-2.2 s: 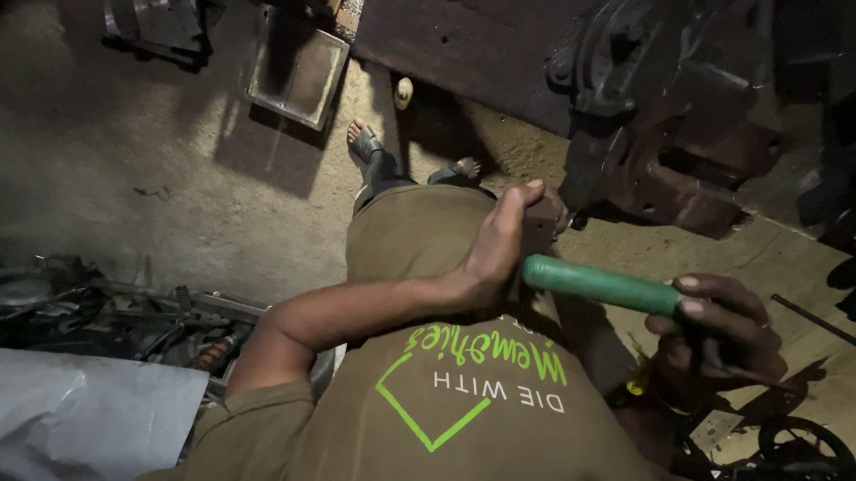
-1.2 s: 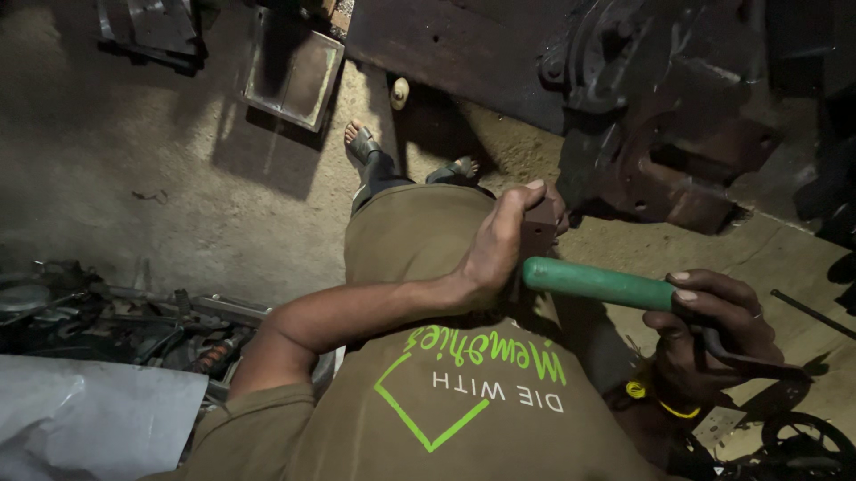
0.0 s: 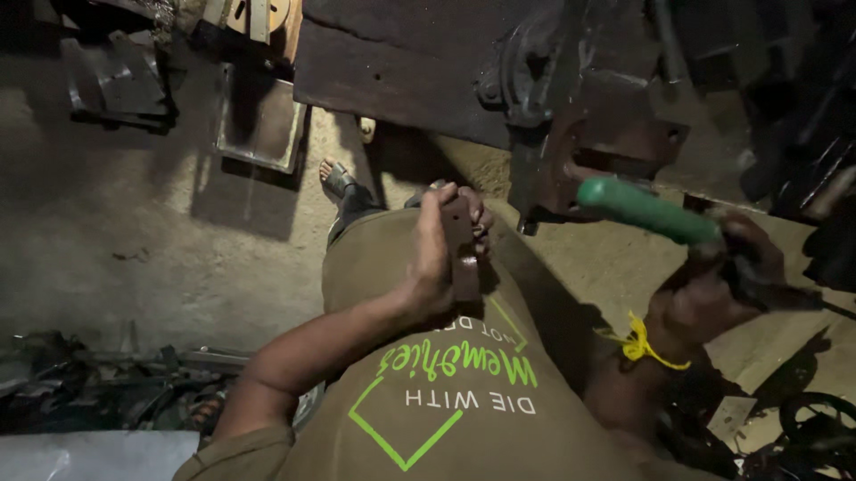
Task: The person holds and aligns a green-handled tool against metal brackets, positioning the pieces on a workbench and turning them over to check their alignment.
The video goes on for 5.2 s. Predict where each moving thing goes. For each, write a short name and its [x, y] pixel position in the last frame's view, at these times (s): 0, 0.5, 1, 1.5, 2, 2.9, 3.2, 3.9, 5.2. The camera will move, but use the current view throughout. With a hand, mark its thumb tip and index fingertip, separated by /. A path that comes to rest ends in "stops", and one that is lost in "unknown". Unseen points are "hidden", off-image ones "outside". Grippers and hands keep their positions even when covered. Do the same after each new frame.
green-handled trowel-like tool: [682, 224] [667, 185] [665, 177] [718, 197] [718, 197] [718, 197] [718, 197] [753, 136] [720, 147]
small flat metal bracket with holes: [461, 250] [456, 241] [456, 233] [481, 210] [449, 209] hidden hidden hidden hidden
left hand: [449, 186]/[471, 218] [433, 178]/[461, 205] [430, 172]/[460, 194] [430, 164]/[461, 165] [418, 188]/[423, 172] outside unknown
right hand: [709, 257]/[730, 228] [682, 194]/[702, 175] [666, 221]/[690, 177] [578, 309]/[590, 267] [473, 246]/[470, 221] [502, 217]/[495, 197] [524, 252]/[522, 241] [660, 194]/[675, 150] [627, 219]/[639, 181]

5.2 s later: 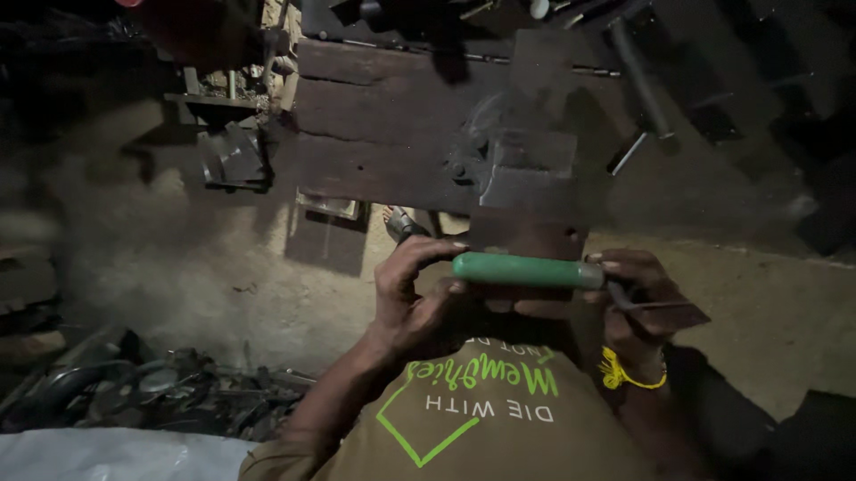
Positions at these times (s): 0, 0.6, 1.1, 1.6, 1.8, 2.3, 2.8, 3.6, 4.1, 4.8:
green-handled trowel-like tool: [562, 274] [481, 268] [365, 243] [311, 229] [313, 221] [371, 310] [388, 338] [411, 347] [395, 363] [375, 378]
small flat metal bracket with holes: hidden hidden hidden hidden [561, 128] [571, 223] [571, 248] [570, 249] [576, 255] [566, 269]
left hand: [460, 277]/[456, 244] [462, 293]/[454, 241] [351, 277]/[349, 252] [333, 241]/[338, 210] [341, 224]/[350, 186] [442, 228]/[453, 191] [465, 254]/[467, 220] [463, 265]/[470, 236] [473, 274]/[471, 240] [468, 293]/[467, 259]
right hand: [606, 306]/[606, 272] [588, 248]/[600, 214] unknown

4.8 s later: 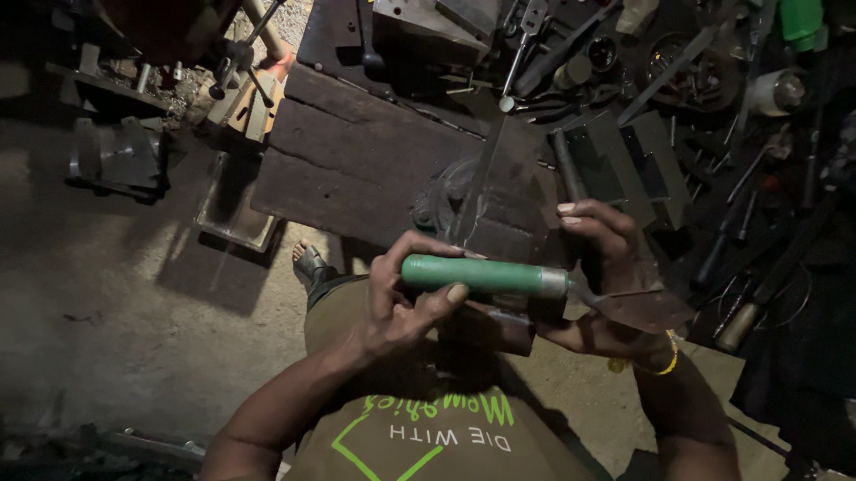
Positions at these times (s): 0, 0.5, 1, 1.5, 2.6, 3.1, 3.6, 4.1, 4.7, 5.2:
green-handled trowel-like tool: [530, 281] [532, 272] [531, 268] [531, 268] [268, 240] [436, 251] [518, 296] [533, 294] [532, 307] [536, 301]
left hand: [461, 289]/[456, 258] [463, 280]/[457, 252] [462, 275]/[455, 250] [460, 274]/[456, 249] [229, 288]/[242, 268] [364, 265]/[361, 238] [472, 325]/[464, 278] [460, 318]/[454, 274] [448, 330]/[440, 289] [448, 338]/[442, 296]

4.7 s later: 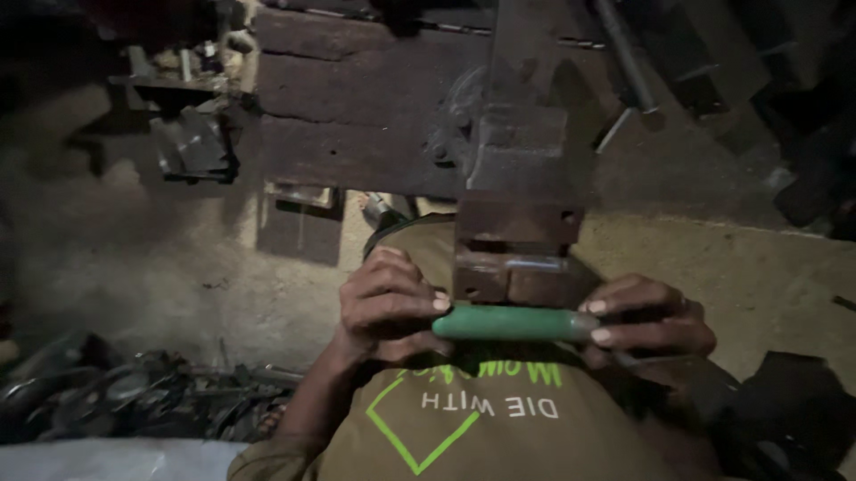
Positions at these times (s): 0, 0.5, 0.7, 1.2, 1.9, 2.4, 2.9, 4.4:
green-handled trowel-like tool: [556, 325] [561, 319] [572, 317] [694, 276] [744, 268] [689, 273] [616, 286] [571, 307]
large rusty slotted metal bracket block: [516, 251] [516, 251] [516, 251] [516, 251] [516, 251] [516, 251] [516, 251] [541, 223]
left hand: [450, 349]/[439, 305] [451, 357]/[440, 315] [458, 361]/[448, 320] [377, 324]/[389, 286] [393, 314]/[397, 286] [424, 310]/[422, 264] [499, 281]/[511, 221] [465, 272]/[511, 132]
right hand: [587, 354]/[602, 333] [600, 348]/[608, 324] [617, 342]/[623, 318] [747, 275]/[737, 250] [763, 248]/[747, 222] [743, 246]/[725, 228] [621, 258]/[638, 235] [563, 292]/[576, 259]

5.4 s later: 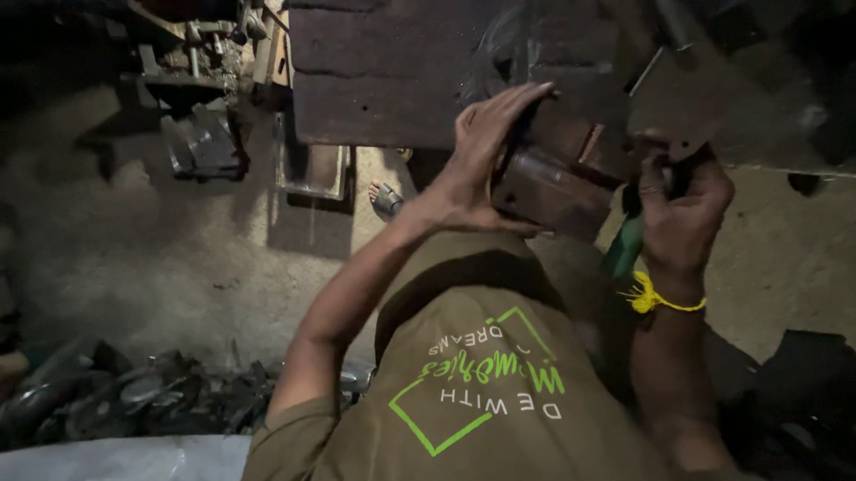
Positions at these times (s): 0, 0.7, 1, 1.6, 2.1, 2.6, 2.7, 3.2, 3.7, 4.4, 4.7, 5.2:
green-handled trowel-like tool: [639, 220] [658, 158] [624, 149] [637, 154] [631, 159] [635, 158] [631, 158] [623, 160] [631, 155] [588, 180] [579, 177] [577, 185]
large rusty slotted metal bracket block: [564, 167] [577, 145] [585, 135] [585, 135] [585, 135] [585, 135] [585, 135] [585, 135] [572, 145] [559, 139] [548, 132] [560, 137]
left hand: [544, 240]/[532, 95] [547, 213]/[510, 128] [529, 173]/[519, 125] [526, 175]/[522, 128] [512, 182]/[507, 142] [518, 171]/[504, 137] [514, 171]/[504, 138] [507, 173]/[497, 143] [542, 211]/[501, 127] [502, 162]/[492, 107] [545, 222]/[471, 117] [532, 214]/[510, 84]
right hand: [645, 156]/[647, 162] [699, 154]/[677, 151] [665, 172]/[660, 164] [668, 164]/[673, 159] [658, 171]/[668, 163] [662, 172]/[675, 170] [660, 171]/[670, 169] [648, 171]/[659, 165] [637, 194]/[697, 108] [536, 222]/[639, 168] [590, 228]/[628, 181] [573, 199]/[582, 172]

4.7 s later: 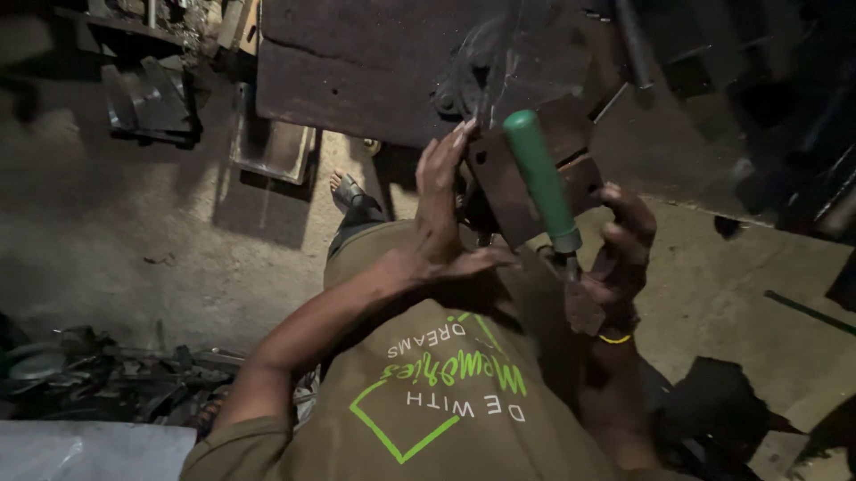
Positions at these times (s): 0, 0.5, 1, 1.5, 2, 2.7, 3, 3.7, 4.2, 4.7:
green-handled trowel-like tool: [556, 216] [551, 222] [545, 222] [542, 213] [563, 230] [592, 197] [596, 192] [598, 193] [615, 187] [622, 188]
large rusty slotted metal bracket block: [535, 171] [542, 176] [540, 180] [556, 179] [530, 201] [530, 204] [527, 201] [532, 199] [544, 198] [548, 198]
left hand: [518, 254]/[460, 147] [506, 245]/[497, 118] [517, 246]/[522, 129] [539, 237]/[506, 158] [571, 289]/[526, 170] [566, 251]/[520, 145] [567, 250]/[519, 142] [573, 250]/[519, 137] [570, 251]/[523, 136] [576, 258]/[529, 136]
right hand: [562, 265]/[603, 226] [543, 233]/[559, 211] [535, 245]/[542, 190] [523, 225]/[562, 176] [539, 244]/[581, 169] [562, 215]/[578, 169] [570, 202]/[579, 165] [573, 210]/[583, 168] [595, 195]/[599, 165] [599, 192]/[606, 164]

